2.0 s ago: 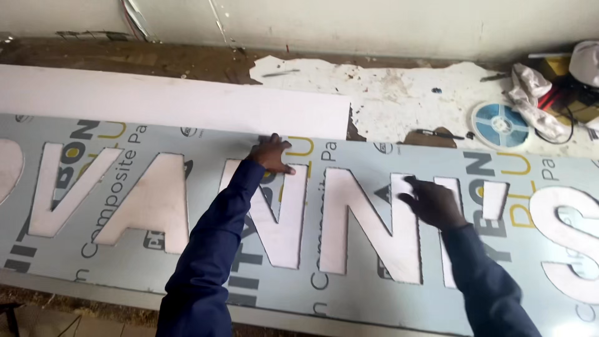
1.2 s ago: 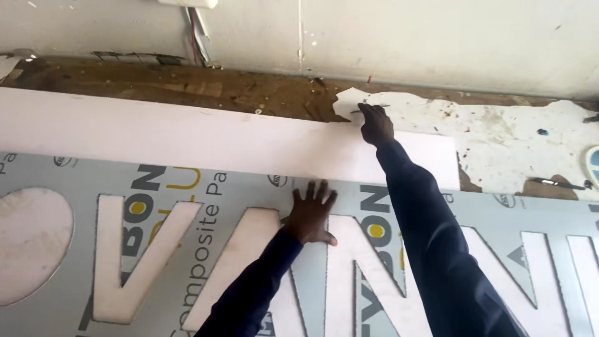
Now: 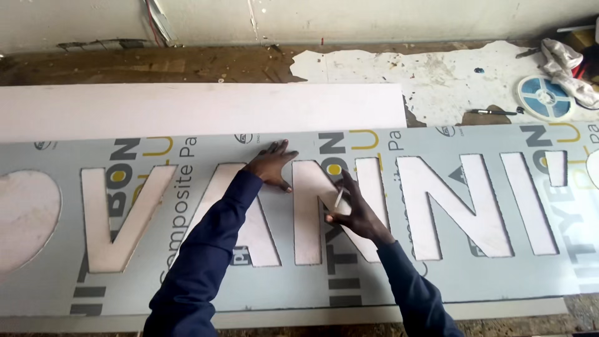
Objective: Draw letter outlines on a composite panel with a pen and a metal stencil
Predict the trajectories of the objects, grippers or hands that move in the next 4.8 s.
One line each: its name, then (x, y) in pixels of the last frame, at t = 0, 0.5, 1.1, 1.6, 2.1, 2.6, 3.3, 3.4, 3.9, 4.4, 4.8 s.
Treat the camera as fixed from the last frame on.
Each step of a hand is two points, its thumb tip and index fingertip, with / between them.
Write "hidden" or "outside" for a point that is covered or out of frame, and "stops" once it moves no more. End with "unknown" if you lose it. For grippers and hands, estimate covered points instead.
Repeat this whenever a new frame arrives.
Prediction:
thin silver pen: (338, 199) (327, 166) (320, 161) (321, 182) (282, 206) (253, 216) (80, 261) (45, 258) (9, 262) (15, 264) outside
left hand: (293, 193)/(297, 154) (293, 198)/(296, 153) (287, 193)/(290, 151) (291, 193)/(291, 151) (191, 216)/(190, 190) (179, 237)/(179, 201) outside outside outside outside outside
right hand: (322, 221)/(343, 170) (314, 162)/(314, 166) (295, 159)/(294, 167) (297, 180)/(292, 171) (254, 222)/(251, 212) (217, 242)/(214, 230) outside outside outside outside outside

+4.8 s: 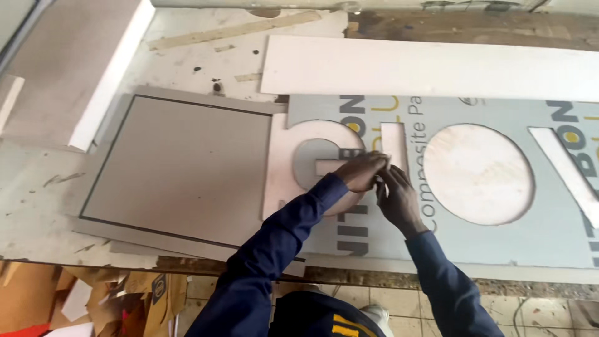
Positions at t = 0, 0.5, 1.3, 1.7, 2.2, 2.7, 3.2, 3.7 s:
thin silver pen: (387, 174) (312, 162) (301, 162) (301, 163) (304, 161) (352, 167) stops
short grey composite stencil panel: (192, 175) (192, 175) (195, 176) (191, 172) (189, 175) (190, 181) (185, 185) (149, 176)
left hand: (379, 182)/(386, 167) (276, 132)/(286, 120) (245, 114)/(232, 101) (242, 106)/(230, 101) (238, 103)/(220, 106) (238, 106)/(220, 108) (227, 101)/(212, 107) (218, 93)/(197, 101)
right hand: (379, 181)/(373, 173) (309, 174)/(303, 157) (296, 178)/(291, 154) (299, 179)/(291, 155) (294, 176)/(291, 154) (332, 175)/(347, 152) stops

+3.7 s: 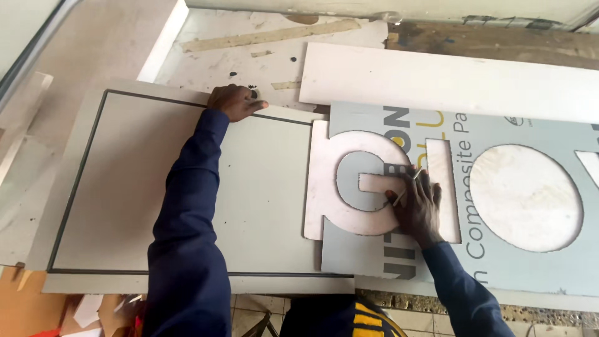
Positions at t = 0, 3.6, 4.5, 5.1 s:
thin silver pen: (407, 187) (406, 188) (390, 194) (357, 194)
short grey composite stencil panel: (192, 187) (220, 120) (245, 177) (235, 178)
left hand: (268, 103)/(244, 110) (212, 139)/(211, 144) (240, 239)/(254, 225) (230, 247)/(241, 224)
right hand: (386, 192)/(402, 174) (385, 192)/(398, 173) (379, 188)/(381, 171) (346, 190)/(348, 177)

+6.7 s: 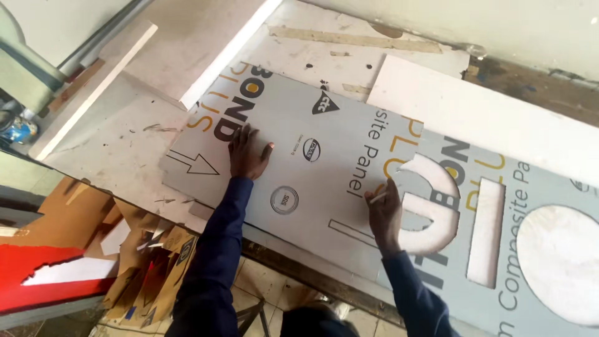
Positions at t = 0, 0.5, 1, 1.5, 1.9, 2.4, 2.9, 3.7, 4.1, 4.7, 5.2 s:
thin silver pen: (378, 197) (324, 184) (306, 177) (327, 178) (403, 202) (387, 199) (368, 181) (348, 192) (368, 200) (364, 206) (368, 207)
short grey composite stencil panel: (292, 164) (286, 161) (280, 158) (280, 158) (280, 158) (280, 158) (264, 150) (253, 141) (258, 149) stops
thick white rectangular board: (192, 39) (192, 39) (189, 38) (178, 31) (179, 28) (181, 22) (181, 19) (185, 21) (206, 38) stops
left hand: (273, 145)/(258, 133) (267, 146)/(254, 135) (183, 104)/(180, 113) (163, 90)/(173, 100) (169, 83)/(173, 90) (176, 85)/(179, 94) (169, 82)/(178, 100) (181, 98)/(174, 95) (191, 118)/(173, 113) (269, 189)/(270, 164) (317, 253)/(322, 231)
right hand: (365, 187)/(389, 179) (309, 186)/(322, 168) (290, 176)/(302, 160) (318, 173)/(328, 160) (396, 196)/(413, 190) (380, 187)/(394, 183) (361, 173)/(370, 168) (342, 191)/(346, 182) (359, 188)/(352, 189) (361, 205)/(359, 203) (360, 201)/(359, 197)

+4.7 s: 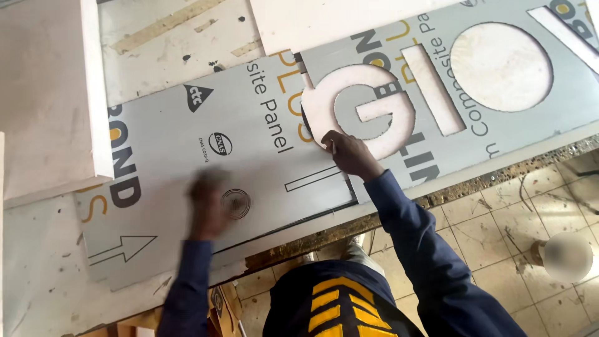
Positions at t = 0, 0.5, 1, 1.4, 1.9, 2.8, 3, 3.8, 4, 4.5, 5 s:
thin silver pen: (332, 146) (336, 144) (336, 145) (327, 155) (330, 151) (359, 160) (359, 158) (353, 157) (350, 157) (344, 154) (344, 150)
left hand: (243, 196)/(226, 174) (326, 213)/(316, 193) (331, 214)/(331, 208) (338, 210)/(335, 200) (347, 206)/(342, 199) (351, 215)/(346, 212) (354, 217)/(349, 214) (263, 186)/(262, 183) (257, 205)/(244, 187) (297, 228)/(287, 197) (300, 229)/(289, 209)
right hand: (329, 147)/(326, 146) (326, 144)/(322, 142) (326, 143)/(321, 143) (327, 152)/(322, 144) (332, 152)/(325, 146) (350, 156)/(343, 155) (350, 161)/(343, 155) (342, 165)/(339, 155) (337, 164)/(337, 155) (337, 153)/(332, 150) (335, 149)/(330, 149)

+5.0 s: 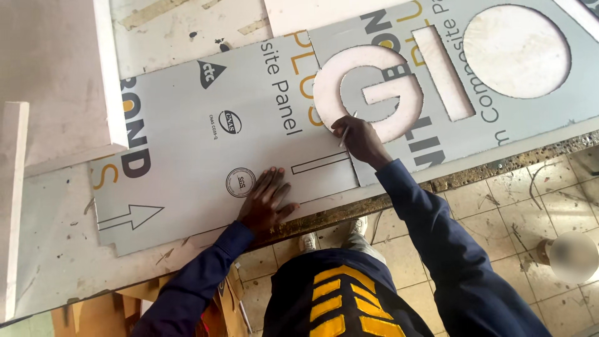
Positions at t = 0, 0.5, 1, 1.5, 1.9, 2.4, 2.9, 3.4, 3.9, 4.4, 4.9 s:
thin silver pen: (347, 131) (343, 133) (338, 131) (328, 131) (330, 130) (363, 141) (355, 178) (353, 185) (357, 187) (360, 189) (362, 189)
left hand: (300, 208)/(290, 187) (308, 207)/(306, 181) (317, 205)/(309, 168) (318, 208)/(308, 169) (322, 204)/(311, 167) (331, 178)/(335, 134) (335, 144)/(333, 136) (329, 157)/(334, 142) (337, 141)/(335, 139) stops
right hand: (338, 130)/(333, 130) (335, 134)/(330, 130) (335, 136)/(328, 132) (323, 135)/(321, 128) (323, 130)/(320, 125) (353, 147)/(345, 130) (339, 194)/(340, 167) (339, 194)/(340, 182) (344, 194)/(347, 188) (346, 194)/(351, 188) (347, 190)/(355, 188)

